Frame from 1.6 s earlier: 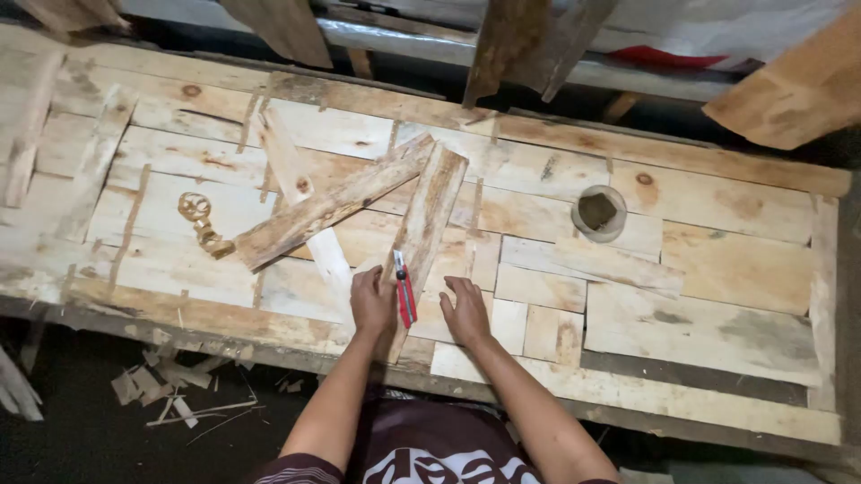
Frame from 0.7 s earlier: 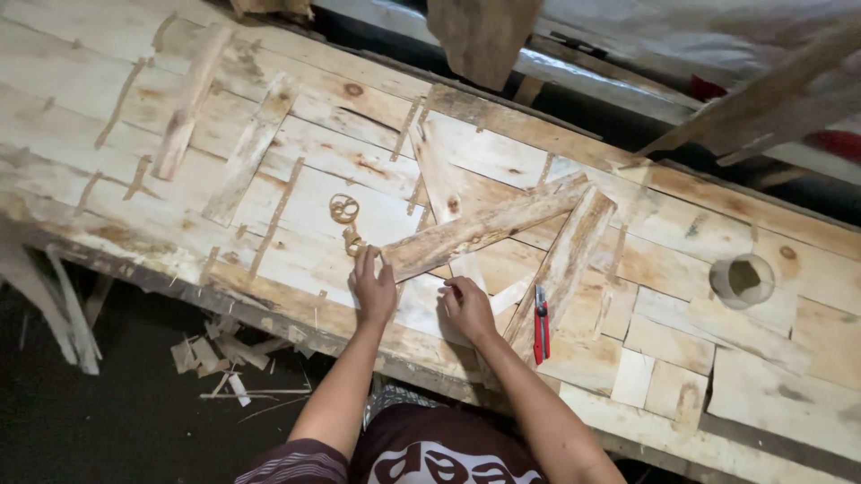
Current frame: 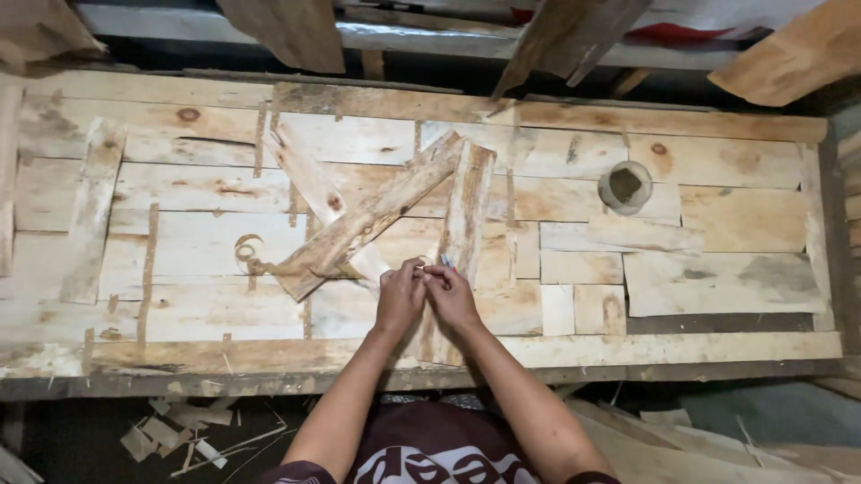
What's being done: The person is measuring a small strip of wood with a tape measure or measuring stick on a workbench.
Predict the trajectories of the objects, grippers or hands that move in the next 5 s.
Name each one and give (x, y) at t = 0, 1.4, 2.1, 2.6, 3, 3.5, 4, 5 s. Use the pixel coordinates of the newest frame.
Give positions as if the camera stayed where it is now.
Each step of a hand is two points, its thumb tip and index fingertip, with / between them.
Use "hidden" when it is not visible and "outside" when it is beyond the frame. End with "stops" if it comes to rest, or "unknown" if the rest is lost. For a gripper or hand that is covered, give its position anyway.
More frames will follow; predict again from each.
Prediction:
long curly brown paper tape: (303, 270) (348, 298) stops
left hand: (423, 279)/(422, 264) (513, 299)/(510, 270) (519, 303)/(525, 277) (520, 302)/(526, 271) (521, 297)/(528, 272) (525, 285)/(525, 268) (515, 283)/(516, 261) (468, 302)/(457, 272)
right hand: (426, 277)/(422, 272) (551, 292)/(561, 274) (559, 288)/(573, 263) (559, 285)/(575, 258) (558, 284)/(573, 258) (560, 284)/(575, 258) (566, 278)/(571, 261) (491, 289)/(506, 267)

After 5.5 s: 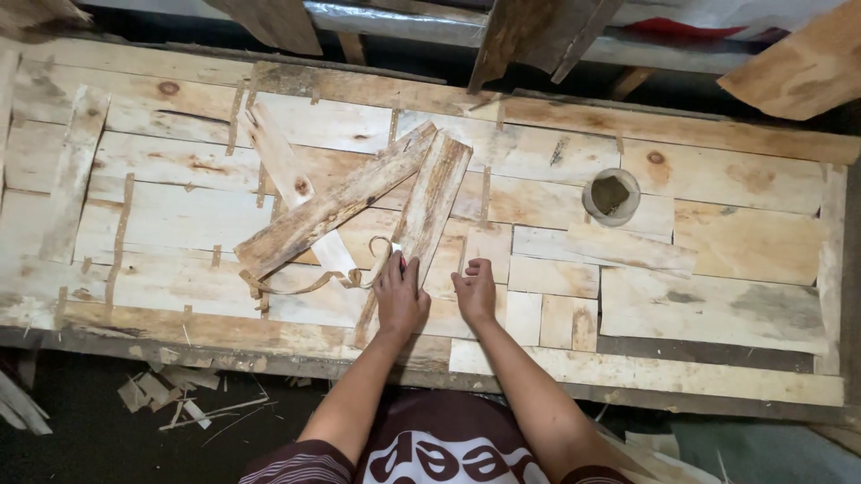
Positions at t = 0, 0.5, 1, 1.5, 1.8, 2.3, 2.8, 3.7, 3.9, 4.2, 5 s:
red utility knife: (398, 259) (391, 257) (391, 256) (382, 262) (353, 220) (344, 219) (348, 229) (404, 231) (419, 235) (427, 240) (427, 240)
wide brown-streaked veneer plank: (422, 229) (422, 229) (422, 229) (398, 206) (368, 186) (353, 177) stops
long curly brown paper tape: (327, 278) (327, 278) (327, 278) (327, 278) (327, 278) (327, 278) (280, 291) (294, 272) (331, 274) (351, 280) (355, 272)
small rectangular veneer piece: (448, 255) (442, 252) (442, 254) (430, 245) (414, 212) (401, 194) (400, 187) stops
left hand: (421, 291)/(413, 257) (413, 288)/(406, 258) (413, 289)/(398, 251) (402, 277)/(383, 241) (385, 246)/(360, 211) (366, 232)/(338, 206) (316, 247)/(297, 234) (343, 241)/(340, 239) (405, 253)/(399, 253) (431, 261)/(426, 261) (458, 261)/(454, 258)
right hand: (453, 274)/(471, 263) (446, 269)/(465, 261) (440, 264)/(463, 256) (435, 244)/(433, 246) (421, 214)/(422, 210) (428, 200)/(435, 188) (351, 244)/(367, 226) (399, 250)/(408, 243) (417, 259)/(422, 251) (434, 262)/(427, 258) (524, 289)/(541, 286)

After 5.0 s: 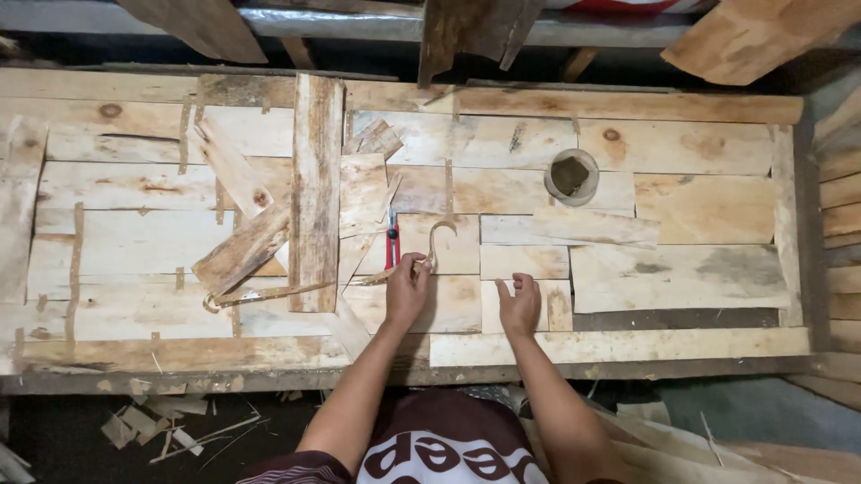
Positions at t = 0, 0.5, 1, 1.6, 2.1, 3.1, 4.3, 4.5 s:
left hand: (427, 262)/(423, 260) (408, 255)/(382, 235) (436, 257)/(432, 252) (448, 247)/(442, 246) (448, 247)/(443, 248) (449, 249)/(446, 247) (478, 213)/(476, 208) (489, 184)/(487, 183)
right hand: (498, 281)/(514, 276) (511, 284)/(517, 272) (513, 273)/(513, 268) (531, 229)/(527, 234) (521, 221)/(526, 221) (501, 228)/(502, 228) (482, 209)/(478, 206) (500, 179)/(485, 182)

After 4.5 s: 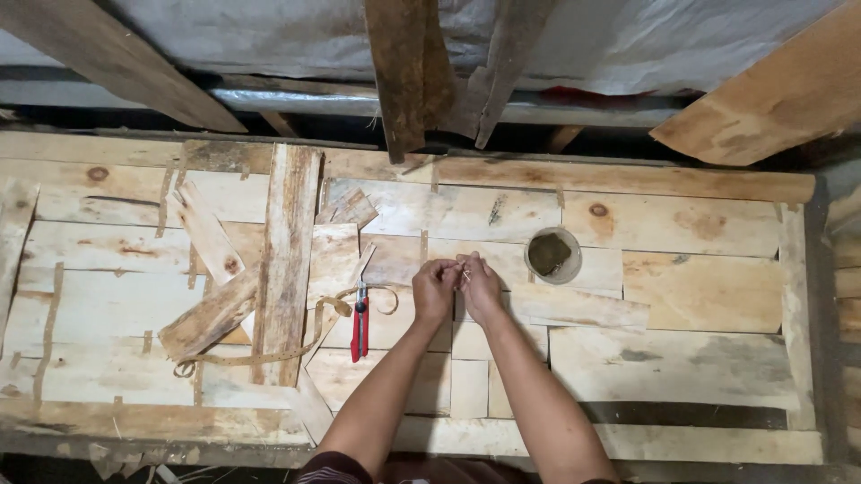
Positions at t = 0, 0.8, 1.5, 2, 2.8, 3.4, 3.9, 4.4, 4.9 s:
long curly brown paper tape: (308, 346) (308, 346) (301, 349) (292, 369) (299, 362) (303, 357) (278, 369) stops
short brown paper tape strip: hidden hidden hidden hidden hidden hidden (377, 328) (401, 325) (434, 323)
left hand: (456, 267)/(455, 264) (441, 245)/(444, 242) (343, 314)/(330, 297) (359, 336)/(361, 330) (364, 344)/(365, 338) (359, 343)/(361, 339) (327, 330)/(307, 290) (419, 341)/(423, 326) (467, 338)/(467, 341)
right hand: (474, 255)/(460, 257) (500, 182)/(488, 175) (441, 293)/(434, 288) (352, 344)/(353, 324) (372, 338)/(374, 337) (388, 329)/(388, 332) (399, 331)/(397, 322) (428, 331)/(423, 326) (469, 331)/(467, 324)

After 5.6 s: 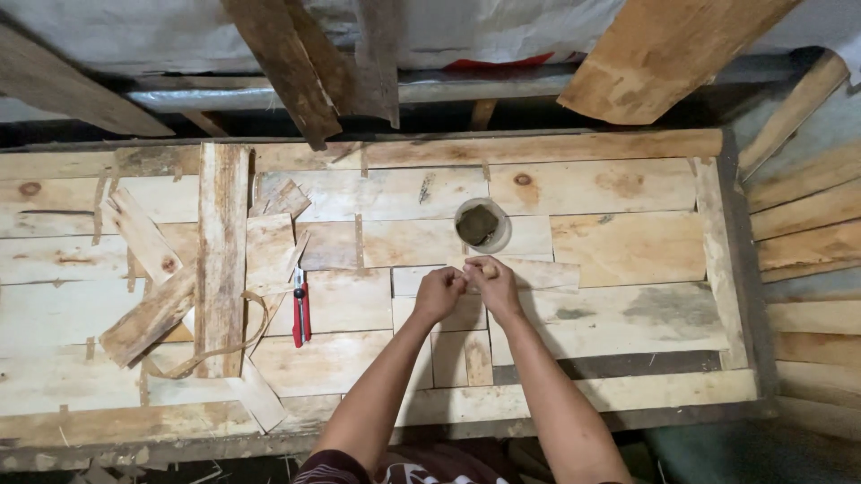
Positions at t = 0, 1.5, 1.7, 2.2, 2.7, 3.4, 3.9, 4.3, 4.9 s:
short brown paper tape strip: (478, 272) (474, 235) (475, 234) (476, 237) (476, 237) (472, 252) (468, 259) (466, 266) (459, 267)
left hand: (465, 277)/(463, 285) (467, 245)/(464, 259) (467, 247)/(464, 260) (467, 251)/(464, 261) (467, 252)/(465, 263) (464, 266)/(461, 277) (458, 282)/(460, 290) (450, 302)/(449, 313) (440, 310)/(438, 321)
right hand: (467, 267)/(467, 262) (480, 240)/(508, 202) (474, 239)/(510, 201) (480, 220)/(514, 200) (475, 227)/(513, 205) (484, 242)/(499, 228) (476, 237)/(498, 230) (477, 233)/(496, 231) (474, 228)/(491, 229)

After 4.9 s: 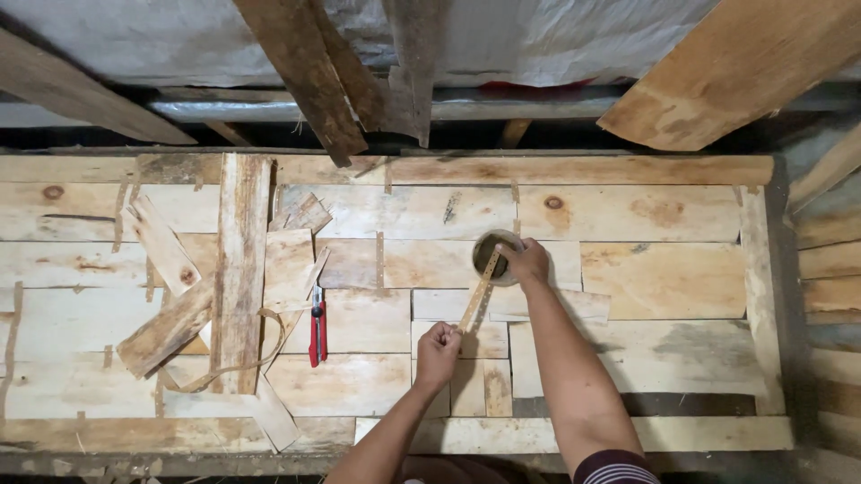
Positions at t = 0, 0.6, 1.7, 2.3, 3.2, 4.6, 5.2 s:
short brown paper tape strip: (480, 288) (481, 286) (483, 292) (455, 319) (425, 337) (424, 336) (425, 345)
left hand: (458, 332)/(455, 343) (454, 335)/(455, 345) (456, 342)/(456, 351) (428, 369)/(428, 379) (421, 389)/(425, 403) (422, 387)/(426, 401) (407, 329)/(405, 298)
right hand: (497, 248)/(515, 249) (503, 239)/(509, 240) (508, 241)/(514, 237) (483, 258)/(481, 259) (425, 274)/(430, 274) stops

